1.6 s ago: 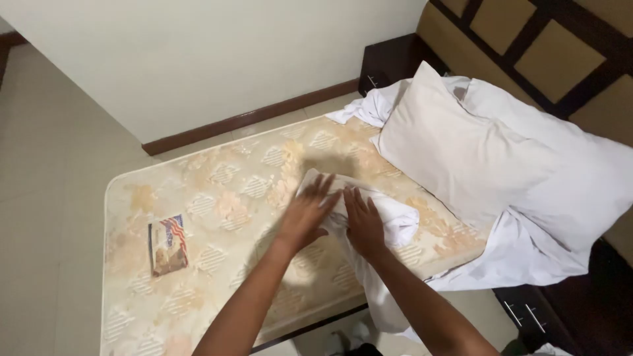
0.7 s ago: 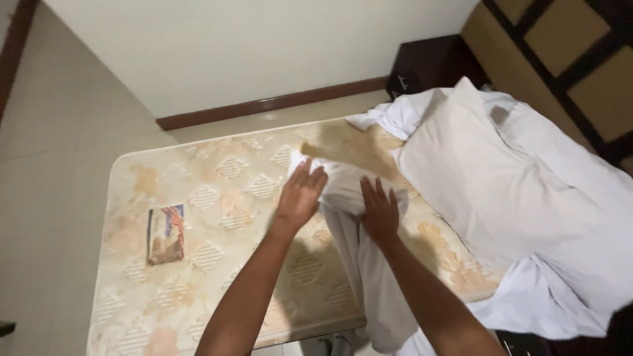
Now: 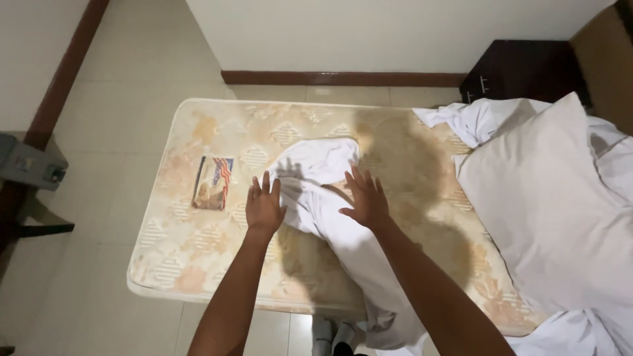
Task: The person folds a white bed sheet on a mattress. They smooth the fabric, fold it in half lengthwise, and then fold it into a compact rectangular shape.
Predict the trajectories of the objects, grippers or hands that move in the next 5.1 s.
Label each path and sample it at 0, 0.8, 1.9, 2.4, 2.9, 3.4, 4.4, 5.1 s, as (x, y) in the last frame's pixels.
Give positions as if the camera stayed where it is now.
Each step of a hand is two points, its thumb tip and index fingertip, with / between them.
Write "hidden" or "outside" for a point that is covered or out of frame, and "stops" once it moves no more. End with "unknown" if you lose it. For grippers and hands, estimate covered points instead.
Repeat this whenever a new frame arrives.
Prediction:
white bed sheet: (331, 213) (331, 213) (331, 213) (248, 146) (251, 147) (256, 133) (289, 161) (293, 162)
left hand: (285, 207)/(276, 179) (298, 197)/(301, 172) (333, 209)/(351, 184) (349, 196)/(364, 180) (350, 196)/(353, 192) (324, 179)/(334, 178) (314, 165)/(327, 139) (296, 159)/(306, 141)
right hand: (339, 212)/(348, 173) (366, 225)/(384, 199) (353, 248)/(376, 232) (343, 221)/(371, 195) (343, 224)/(369, 201) (340, 221)/(371, 195) (328, 168)/(329, 140) (338, 185)/(344, 154)

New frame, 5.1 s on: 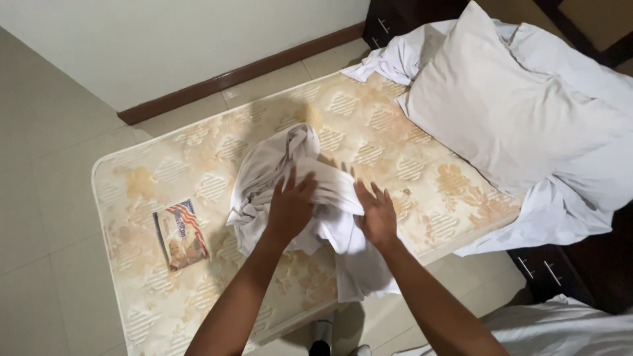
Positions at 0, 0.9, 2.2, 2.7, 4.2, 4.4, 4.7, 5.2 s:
white bed sheet: (318, 213) (326, 214) (329, 220) (350, 201) (278, 159) stops
left hand: (310, 204)/(315, 183) (324, 209)/(337, 194) (334, 199)/(341, 183) (332, 189)/(331, 173) (349, 189)/(349, 157) (368, 187)/(374, 156) (420, 188)/(433, 164) (545, 230)/(562, 220)
right hand: (357, 216)/(355, 184) (361, 238)/(365, 191) (378, 222)/(374, 202) (397, 141)/(387, 118) (448, 229)/(479, 203) (469, 247)/(508, 225) (508, 283)/(558, 274) outside

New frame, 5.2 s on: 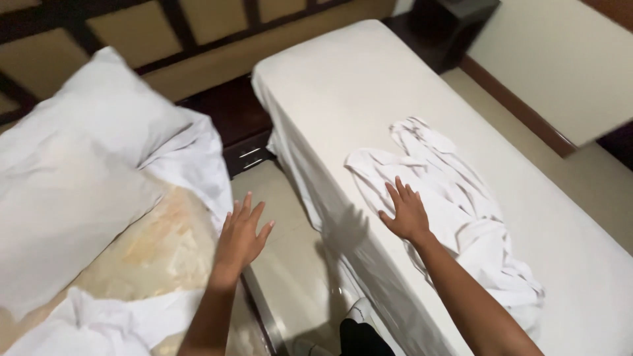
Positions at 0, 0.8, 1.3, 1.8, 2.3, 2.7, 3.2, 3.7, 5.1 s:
white bed sheet: (450, 213) (450, 213) (450, 213) (450, 213) (450, 213) (450, 213) (460, 215) (461, 207) (481, 183)
left hand: (271, 223)/(262, 202) (343, 148)/(339, 134) (359, 119)/(359, 111) (375, 111)/(378, 105) (395, 112)/(398, 105) (421, 120)/(429, 110) (438, 131)/(446, 124) (444, 122)/(446, 122) (413, 109)/(427, 104)
right hand: (380, 214)/(388, 183) (424, 175)/(433, 155) (423, 154)/(437, 143) (422, 155)/(437, 148) (425, 154)/(439, 148) (431, 151)/(445, 144) (439, 153)/(452, 145) (439, 149)/(451, 141) (442, 133)/(449, 123)

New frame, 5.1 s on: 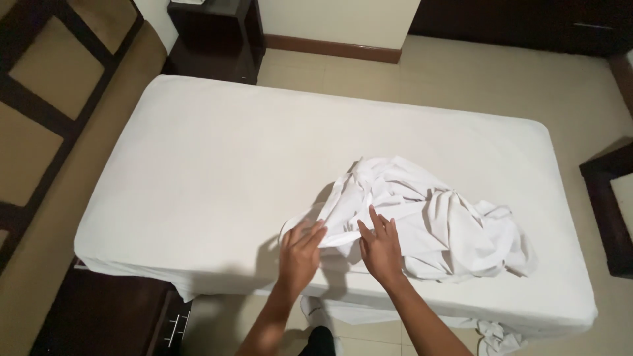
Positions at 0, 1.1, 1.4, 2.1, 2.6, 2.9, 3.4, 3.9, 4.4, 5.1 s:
white bed sheet: (410, 218) (400, 222) (402, 229) (448, 241) (465, 237) (455, 228) (444, 223) (500, 229) (533, 230) (535, 238)
left hand: (315, 245)/(325, 230) (280, 251)/(289, 218) (313, 245)/(314, 218) (451, 294)/(453, 277) (467, 274)/(468, 235) (467, 247)/(468, 211) (462, 228)/(463, 224) (569, 225)/(571, 222) (552, 226)/(547, 198) (615, 233)/(619, 224)
right hand: (363, 239)/(359, 222) (324, 224)/(316, 209) (325, 236)/(313, 216) (455, 285)/(454, 255) (550, 289)/(547, 262) (557, 270)/(549, 243) (572, 239)/(565, 213) (575, 227)/(567, 214) outside outside

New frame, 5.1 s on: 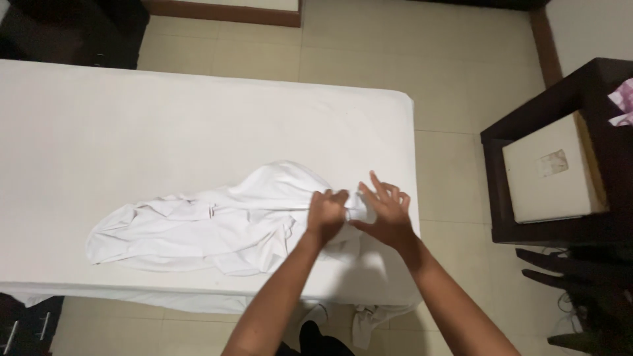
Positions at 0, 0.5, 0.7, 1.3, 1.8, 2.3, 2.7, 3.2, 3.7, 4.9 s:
white bed sheet: (252, 220) (258, 216) (260, 215) (262, 219) (264, 219) (243, 224) (242, 222) (234, 225) (232, 230) (246, 207)
left hand: (343, 207)/(347, 197) (311, 201)/(311, 190) (289, 198)/(287, 189) (330, 203)/(330, 199) (215, 207)/(218, 207) (221, 203)/(220, 205) (221, 210)/(223, 210) (215, 210)/(204, 189) (196, 194)/(197, 185) (184, 196)/(183, 192)
right hand: (353, 225)/(360, 186) (390, 196)/(379, 179) (404, 182)/(395, 162) (346, 202)/(337, 188) (371, 177)/(366, 164) (263, 228)/(258, 189) (234, 211)/(221, 193) (232, 196)/(222, 183) (248, 189)/(241, 161) (195, 221)/(195, 179)

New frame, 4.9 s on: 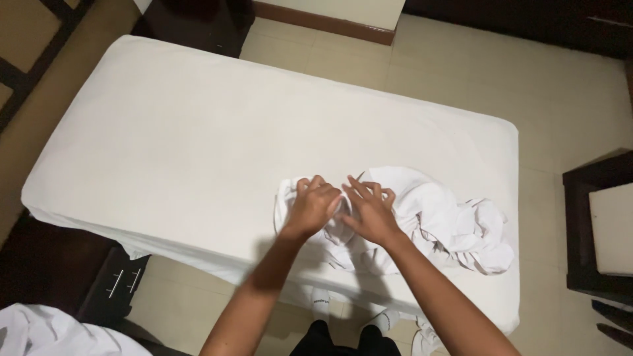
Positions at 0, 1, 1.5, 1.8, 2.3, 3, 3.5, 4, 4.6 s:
white bed sheet: (396, 220) (439, 227) (463, 239) (452, 245) (412, 255) (357, 247) (335, 224) (320, 212) (316, 200)
left hand: (338, 198)/(337, 194) (358, 229)/(360, 223) (386, 258)/(389, 253) (365, 260)/(365, 255) (316, 260)/(312, 257) (234, 219)/(235, 208) (210, 207)/(210, 198) (202, 195)/(195, 179) (203, 154)/(203, 144)
right hand: (339, 223)/(345, 184) (425, 239)/(422, 213) (401, 244)/(394, 238) (375, 266)/(375, 233) (337, 231)/(327, 225) (267, 220)/(260, 200) (238, 196)/(224, 183) (227, 172)/(207, 161) (218, 152)/(210, 142)

